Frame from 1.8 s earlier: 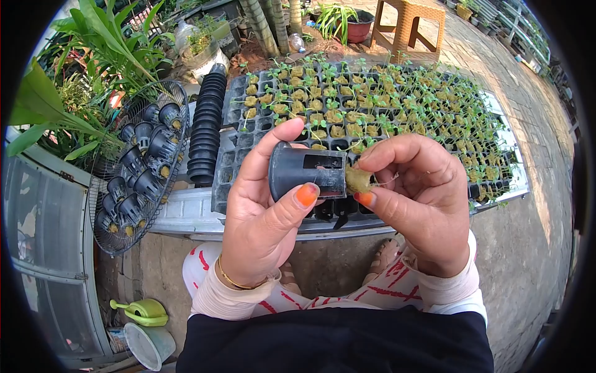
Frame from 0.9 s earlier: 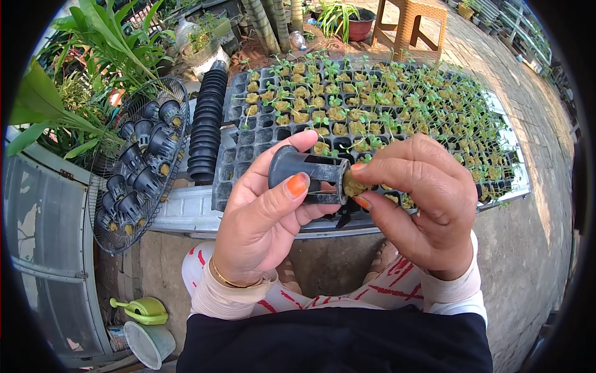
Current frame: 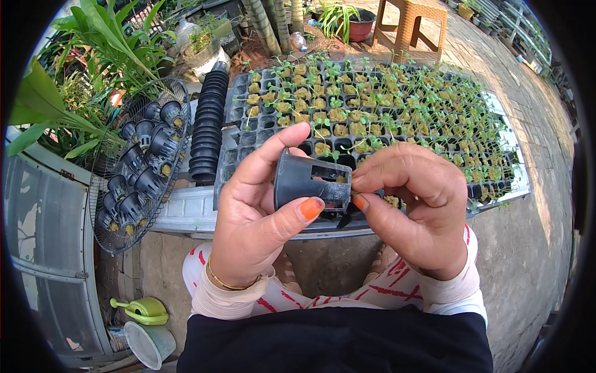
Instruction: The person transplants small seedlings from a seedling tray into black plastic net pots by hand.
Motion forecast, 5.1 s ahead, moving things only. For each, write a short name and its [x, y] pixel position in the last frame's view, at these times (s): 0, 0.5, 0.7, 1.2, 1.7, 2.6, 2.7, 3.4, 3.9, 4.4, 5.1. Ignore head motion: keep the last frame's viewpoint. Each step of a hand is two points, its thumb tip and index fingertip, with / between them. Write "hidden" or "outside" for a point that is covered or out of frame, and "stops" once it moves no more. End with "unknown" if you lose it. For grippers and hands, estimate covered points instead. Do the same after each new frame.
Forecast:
black plastic net pot: [311, 183] [301, 188] [321, 202] [381, 142] [368, 148] [390, 174] [387, 188] [360, 186] [349, 174] [297, 179] [101, 208]
seedling in rockwool plug: [340, 185] [331, 182] [333, 191] [363, 172] [350, 175] [361, 204] [358, 216] [348, 193] [344, 203] [220, 212] [133, 215]
left hand: [312, 205]/[292, 128] [324, 211]/[273, 119] [345, 232]/[280, 122] [340, 217]/[328, 158] [338, 199]/[339, 177] [335, 209]/[352, 174] [337, 216]/[353, 182] [330, 231]/[318, 149] [328, 208]/[329, 149] [311, 202]/[307, 144] [117, 203]/[116, 183]
right hand: [365, 201]/[364, 188] [373, 207]/[362, 158] [356, 214]/[337, 163] [380, 186]/[386, 98] [367, 193]/[372, 103] [382, 264]/[397, 105] [378, 282]/[400, 116] [354, 223]/[371, 137] [361, 217]/[363, 118] [362, 215]/[358, 121] [126, 208]/[129, 173]

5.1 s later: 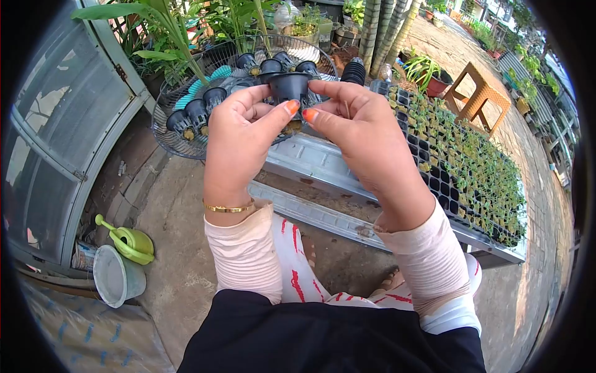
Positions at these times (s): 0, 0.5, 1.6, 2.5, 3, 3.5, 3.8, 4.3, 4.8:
black plastic net pot: [290, 93] [256, 106] [271, 116] [286, 120] stops
thin pick stick: hidden hidden hidden [498, 180] [489, 177] [478, 172] [473, 171] stops
left hand: [295, 103]/[283, 88] [265, 117]/[246, 103] [281, 113]/[257, 92] [434, 188]/[440, 168] [439, 195]/[448, 178] [440, 193]/[449, 172] [452, 204]/[445, 169] [457, 212]/[444, 167] unknown
right hand: [307, 114]/[310, 90] [279, 124]/[275, 104] [504, 140]/[485, 129] [514, 182]/[507, 182] [501, 184]/[498, 180] [489, 188]/[488, 180] [483, 187]/[483, 179] [482, 187]/[483, 177] [479, 188]/[478, 178]

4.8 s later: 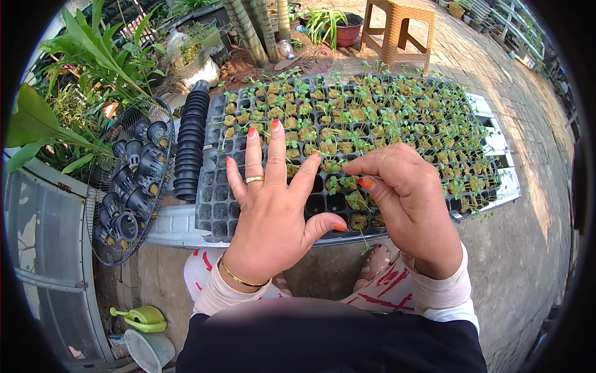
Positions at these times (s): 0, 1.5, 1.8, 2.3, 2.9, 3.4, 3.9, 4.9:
thin pick stick: [334, 168] [345, 163] [342, 165] [350, 156] [350, 158] [346, 153] [347, 155] [368, 154]
right hand: [369, 181]/[357, 170] [380, 175]/[365, 163] [376, 178]/[361, 167] [387, 175]/[369, 159] [385, 171]/[369, 158] [382, 167]/[368, 158] [382, 164]/[369, 157] [401, 165]/[390, 158]

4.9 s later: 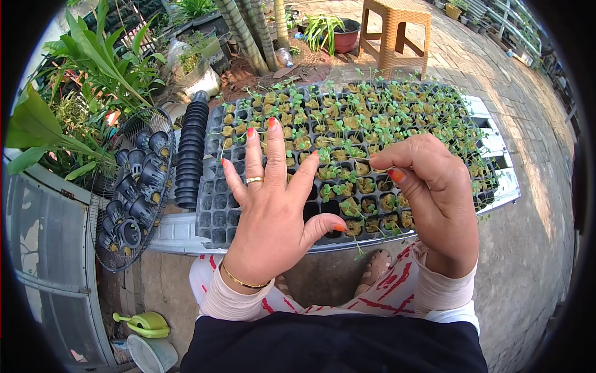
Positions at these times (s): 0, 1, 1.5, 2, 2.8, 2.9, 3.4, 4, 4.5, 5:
two-stem seedling in rockwool plug: hidden [287, 178] [287, 178] [287, 178] [287, 178] [287, 178] [286, 177] [287, 175] [273, 183] [281, 270]
thin pick stick: [361, 161] [375, 182] [352, 188] [333, 179] [296, 161] [296, 161] [299, 162] [300, 162] [296, 158] hidden
small rockwool plug: hidden [270, 196] [270, 196] hidden hidden hidden hidden hidden hidden [265, 212]
left hand: [347, 223]/[306, 159] [294, 217]/[272, 171] [275, 211]/[263, 178] [271, 191]/[262, 172] unknown
right hand: [394, 171]/[383, 165] [406, 195]/[398, 186] [381, 204]/[375, 196] [359, 179]/[349, 170] [303, 147]/[306, 147] [300, 149]/[304, 149] [303, 148]/[301, 154] [301, 147]/[301, 153] [302, 137]/[305, 144] [336, 255]/[336, 232]

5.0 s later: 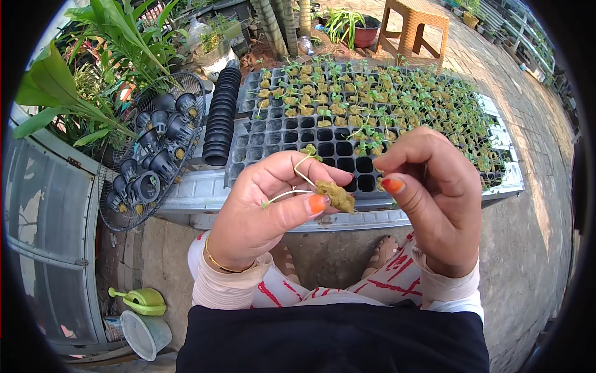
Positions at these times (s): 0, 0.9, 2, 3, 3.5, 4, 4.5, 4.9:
two-stem seedling in rockwool plug: [335, 196] [313, 200] [318, 194] [358, 172] [362, 167] [359, 178] [361, 169] [357, 171]
black plastic net pot: hidden [213, 155] [213, 155] [213, 155] [213, 155] [216, 162] [213, 156] [199, 178]
left hand: [319, 199]/[324, 180] [316, 213]/[313, 196] [306, 198]/[309, 177] [319, 227]/[307, 150] [187, 160]/[183, 145] [206, 163]/[207, 155] [201, 165]/[207, 144] [186, 177]/[193, 159]
right hand: [392, 172]/[389, 157] [339, 211]/[334, 198] [326, 223]/[335, 179] [382, 181]/[372, 172] [380, 175]/[375, 166] [382, 183]/[375, 178] [383, 177]/[375, 169] [375, 182]/[368, 170]

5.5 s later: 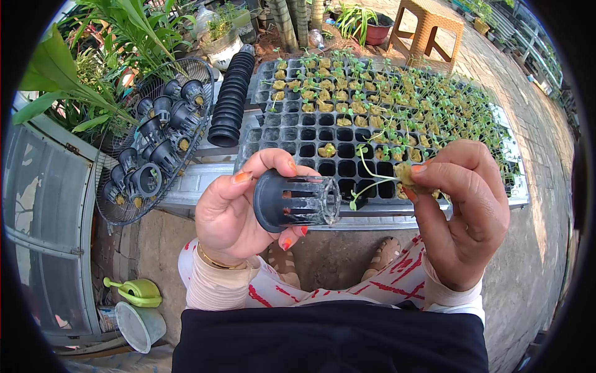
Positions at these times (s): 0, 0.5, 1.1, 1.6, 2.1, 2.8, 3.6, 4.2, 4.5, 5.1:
two-stem seedling in rockwool plug: [406, 177] [410, 177] [410, 193] [391, 200] [384, 210] hidden hidden [396, 208] [373, 217] [380, 209]
black plastic net pot: [294, 200] [315, 203] [314, 210] [302, 195] [304, 198] [313, 202] [325, 210] [334, 211] [335, 211] [336, 203]
left hand: [247, 174]/[285, 164] [255, 151]/[289, 177] [250, 171]/[287, 185] [245, 159]/[281, 170] [242, 165]/[278, 175] [248, 174]/[284, 179] [269, 188]/[299, 189] [285, 194]/[307, 191] [290, 196]/[309, 190] [293, 187]/[324, 172]
right hand: [423, 189]/[422, 174] [421, 189]/[430, 174] [402, 204]/[416, 200] [380, 213]/[392, 204] [389, 214]/[392, 208] [388, 230]/[365, 206] [397, 246]/[359, 214] [405, 219]/[387, 192] [386, 225]/[373, 205] [381, 224]/[379, 194]

